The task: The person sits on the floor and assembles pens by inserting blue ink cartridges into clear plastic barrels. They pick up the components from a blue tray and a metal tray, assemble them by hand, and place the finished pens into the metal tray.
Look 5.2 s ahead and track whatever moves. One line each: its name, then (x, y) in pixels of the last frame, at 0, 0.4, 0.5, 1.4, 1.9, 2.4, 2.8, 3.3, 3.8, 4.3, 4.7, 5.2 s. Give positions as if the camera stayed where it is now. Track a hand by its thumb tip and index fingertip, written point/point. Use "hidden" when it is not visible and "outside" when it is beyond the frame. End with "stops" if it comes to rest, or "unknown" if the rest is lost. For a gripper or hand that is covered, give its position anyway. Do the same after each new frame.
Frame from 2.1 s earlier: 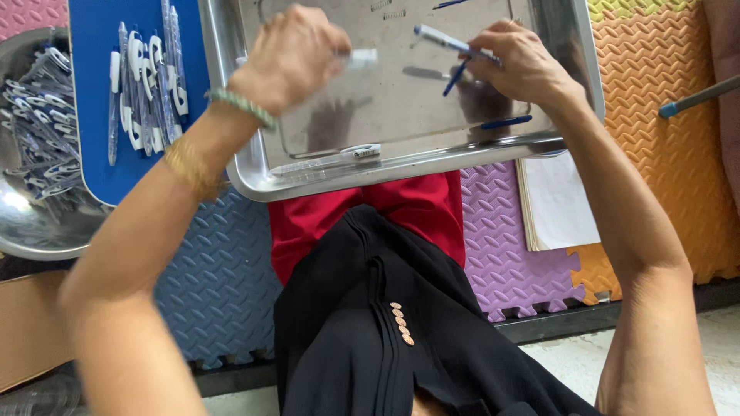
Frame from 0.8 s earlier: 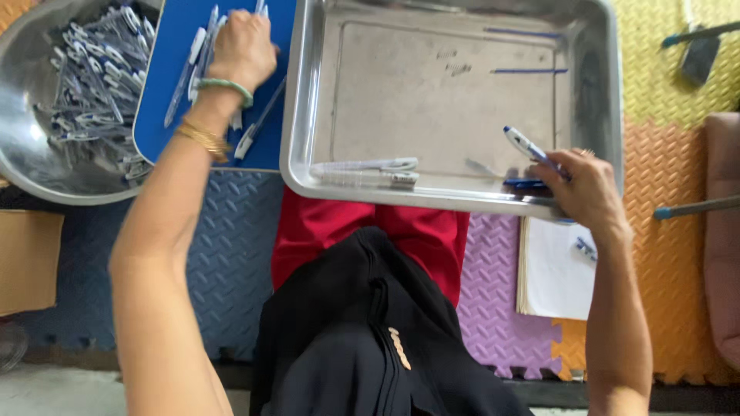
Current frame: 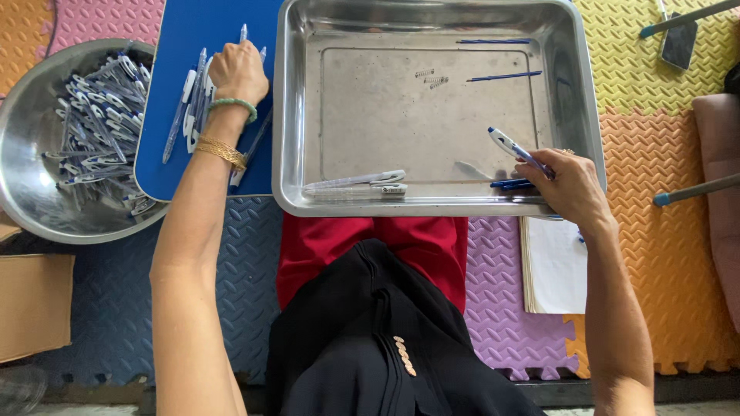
blue and white click pen: (520, 154) (583, 112) (518, 107) (474, 78) (505, 141) (495, 141) (445, 177) (508, 66) (616, 81) (537, 121) (480, 99) (500, 92)
clear pen with white clip: (261, 58) (220, 40) (264, 54) (397, 157) (381, 142) (385, 148) (382, 151) (399, 142) (355, 151) (352, 152) (345, 137) (296, 139)
short dark blue pen plunger: hidden hidden hidden hidden hidden hidden hidden (438, 118) (540, 131) (432, 144) stops
thin blue ink cartridge: hidden hidden hidden hidden hidden hidden hidden hidden (427, 124) (427, 129) (419, 126) (441, 136)
left hand: (250, 70)/(246, 66) outside/(191, 0) (233, 26)/(221, 13) (404, 166)/(417, 142) (391, 151)/(406, 132) (400, 156)/(408, 123) (397, 156)/(405, 125) (401, 152)/(422, 132) (367, 159)/(385, 135) (361, 156)/(382, 135) (350, 145)/(372, 124) (312, 151)/(314, 147)
right hand: (521, 169)/(522, 162) (529, 121)/(504, 137) (471, 120)/(441, 119) (429, 93)/(427, 95) (427, 129)/(431, 126) (409, 134)/(420, 131) (408, 143)/(412, 149) (450, 97)/(442, 115) (564, 108)/(548, 125) (543, 147)/(549, 159) (461, 132)/(451, 115) (475, 127)/(471, 127)

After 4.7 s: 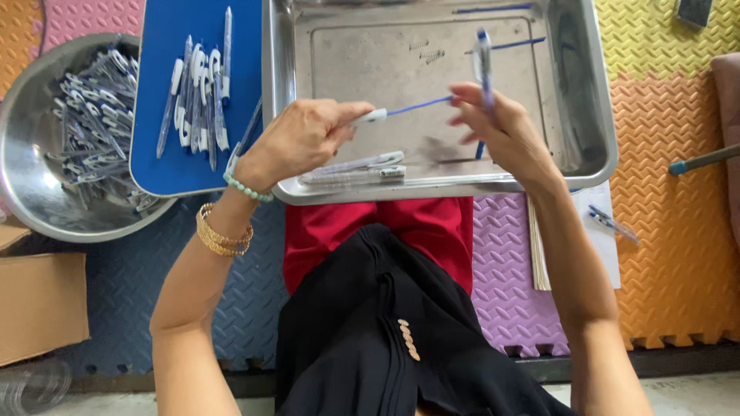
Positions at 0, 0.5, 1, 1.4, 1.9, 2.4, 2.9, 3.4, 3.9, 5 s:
blue and white click pen: (484, 72) (507, 62) (482, 67) (568, 44) (430, 139) (512, 140) (529, 127) (532, 130) (547, 94) (491, 100)
clear pen with white clip: (341, 122) (278, 128) (363, 119) (342, 131) (418, 47) (371, 135) (327, 169) stops
clear pen with white clip: (227, 55) (227, 55) (227, 55) (227, 55) (227, 55) (227, 55) (227, 55) (243, 34) (282, 112) (408, 209)
short dark blue pen plunger: (480, 149) (480, 149) (480, 149) (480, 149) (450, 118) (531, 161) stops
thin blue ink cartridge: (420, 105) (444, 114) (425, 118) (504, 49) (510, 64) stops
left hand: (349, 129)/(371, 106) (311, 138)/(312, 134) (393, 136)/(386, 128) (353, 146)/(349, 145) (411, 46)/(427, 50) (374, 138)/(372, 145) (206, 63)/(205, 74) (233, 61)/(230, 64) (321, 120)/(321, 97) (419, 199)/(424, 165)
right hand: (465, 109)/(454, 91) (481, 102)/(476, 103) (454, 109)/(448, 109) (546, 43)/(545, 43) (456, 139)/(441, 131) (530, 146)/(526, 144) (539, 142)/(537, 139) (540, 141)/(535, 138) (492, 133)/(476, 119) (446, 134)/(438, 134)

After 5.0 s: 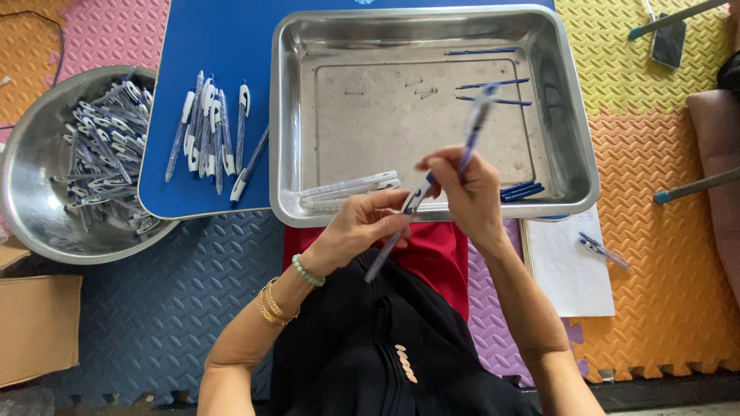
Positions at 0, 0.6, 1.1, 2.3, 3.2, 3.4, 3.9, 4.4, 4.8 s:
blue and white click pen: (475, 129) (496, 149) (487, 144) (468, 75) (513, 126) (533, 90) (452, 92) (518, 88) (522, 86)
clear pen with white clip: (400, 226) (381, 161) (389, 165) (398, 181) (369, 169) (375, 159) (394, 76) (347, 61) (340, 59)
short dark blue pen plunger: hidden hidden hidden (428, 142) (527, 166) (519, 160) stops
thin blue ink cartridge: hidden hidden hidden hidden hidden hidden hidden (460, 86) (470, 108)
left hand: (411, 219)/(416, 188) (376, 144)/(393, 137) (391, 149)/(401, 140) (394, 170)/(409, 148) (367, 161)/(382, 151) (377, 160)/(390, 144) (414, 97)/(407, 103) (314, 57)/(344, 67) (367, 98)/(360, 89)
right hand: (435, 159)/(428, 160) (427, 149)/(432, 143) (420, 145)/(427, 142) (431, 120)/(421, 129) (525, 144)/(541, 158) (525, 117)/(521, 124) (444, 95)/(429, 103) (493, 96)/(494, 99) (505, 96)/(503, 101)

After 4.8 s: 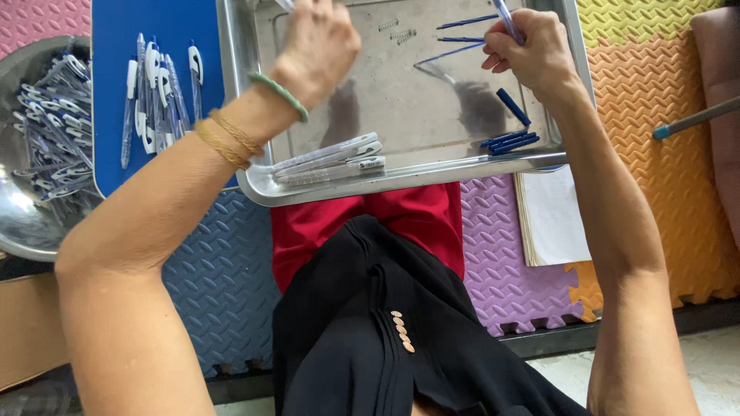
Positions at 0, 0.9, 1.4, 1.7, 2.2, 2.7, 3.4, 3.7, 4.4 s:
blue and white click pen: (508, 21) (542, 8) (501, 33) (476, 48) (470, 38) (461, 25) (413, 35) (400, 58) (471, 36)
clear pen with white clip: (287, 6) (357, 7) (358, 17) (311, 118) (292, 154) stops
clear pen with white clip: (195, 84) (195, 84) (195, 84) (195, 84) (195, 84) (200, 76) (269, 105) (297, 107) (316, 120)
thin blue ink cartridge: (451, 53) (477, 19) (441, 10) (437, 9) hidden hidden hidden hidden hidden
left hand: (333, 51)/(325, 42) (357, 19)/(339, 6) (363, 31)/(355, 32) (342, 128)/(333, 125) (290, 105)/(300, 92) (188, 80)/(184, 77) (274, 111)/(280, 64) (304, 117)/(316, 80) (324, 128)/(337, 94)
right hand: (489, 35)/(487, 41) (521, 1)/(528, 9) outside/(454, 2) (458, 0)/(446, 32) outside/(379, 15) outside/(436, 32) (342, 67)/(347, 52) (319, 85)/(329, 72) (370, 59)/(372, 66)

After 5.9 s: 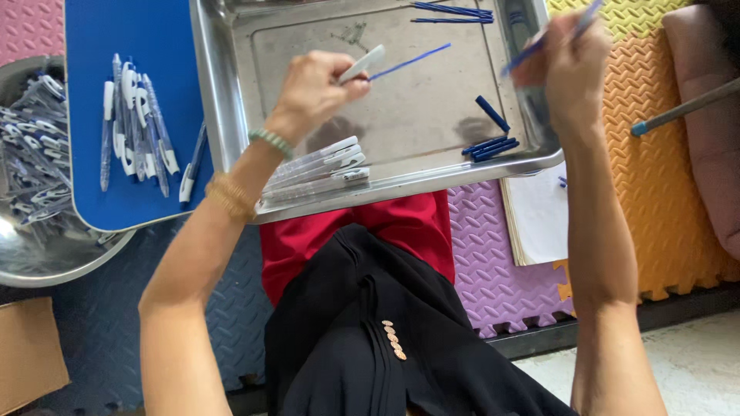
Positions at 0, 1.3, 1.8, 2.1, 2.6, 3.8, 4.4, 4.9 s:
blue and white click pen: (585, 18) (451, 36) (395, 126) (456, 137) (499, 78) (426, 65) (452, 114) (453, 115)
clear pen with white clip: (341, 79) hidden (319, 152) (329, 153) stops
clear pen with white clip: (193, 164) (193, 164) (193, 164) (193, 164) (198, 127) (345, 155) (341, 143) (343, 149)
short dark blue pen plunger: (524, 55) (437, 134) (429, 142) (475, 148) (466, 149) hidden hidden hidden
thin blue ink cartridge: (410, 61) (449, 11) hidden hidden hidden hidden hidden hidden
right hand: (558, 15)/(550, 30) (409, 41)/(401, 54) (413, 127)/(406, 121) (483, 137)/(469, 132) (458, 101)/(453, 117) (386, 59)/(380, 76) (371, 121)/(383, 117) (367, 123)/(382, 121)

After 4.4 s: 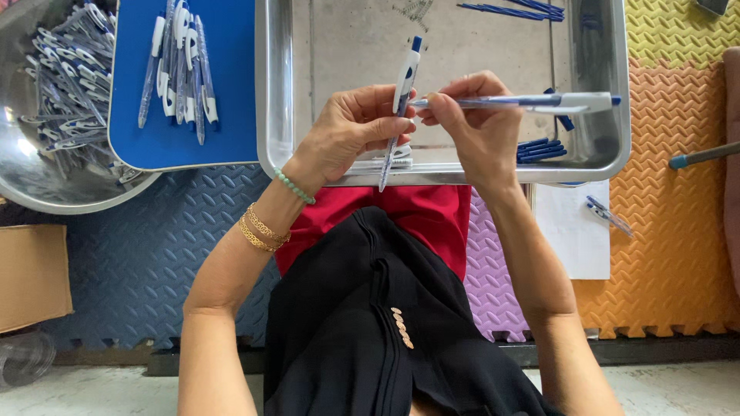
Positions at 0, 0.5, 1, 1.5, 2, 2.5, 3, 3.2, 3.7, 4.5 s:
blue and white click pen: (518, 103) (519, 104) (590, 61) (589, 30) (617, 76) (664, 70) (582, 63) (500, 57) (481, 43) (487, 70)
clear pen with white clip: (399, 113) (399, 120) (397, 116) (405, 133) (424, 120) (488, 28) (454, 74) (433, 51) (356, 53) (358, 131)
short dark blue pen plunger: hidden hidden (453, 54) (545, 48) (577, 89) (605, 92) (537, 132) stops
thin blue ink cartridge: hidden hidden hidden (499, 80) (503, 120) (528, 53) (508, 40) stops
left hand: (407, 124)/(416, 97) (409, 128)/(416, 94) (406, 122)/(422, 96) (413, 142)/(434, 106) (447, 139)/(453, 115) (482, 40)/(475, 43) (444, 74)/(455, 68) (457, 58)/(450, 66) (342, 49)/(353, 71) (363, 131)/(366, 118)
right hand: (430, 97)/(442, 95) (425, 98)/(440, 99) (488, 65)/(473, 67) (571, 15)/(545, 50) (594, 61)/(574, 82) (627, 68)/(604, 81) (549, 65)/(530, 61) (492, 30)/(463, 49) (455, 30)/(447, 40) (503, 98)/(520, 107)

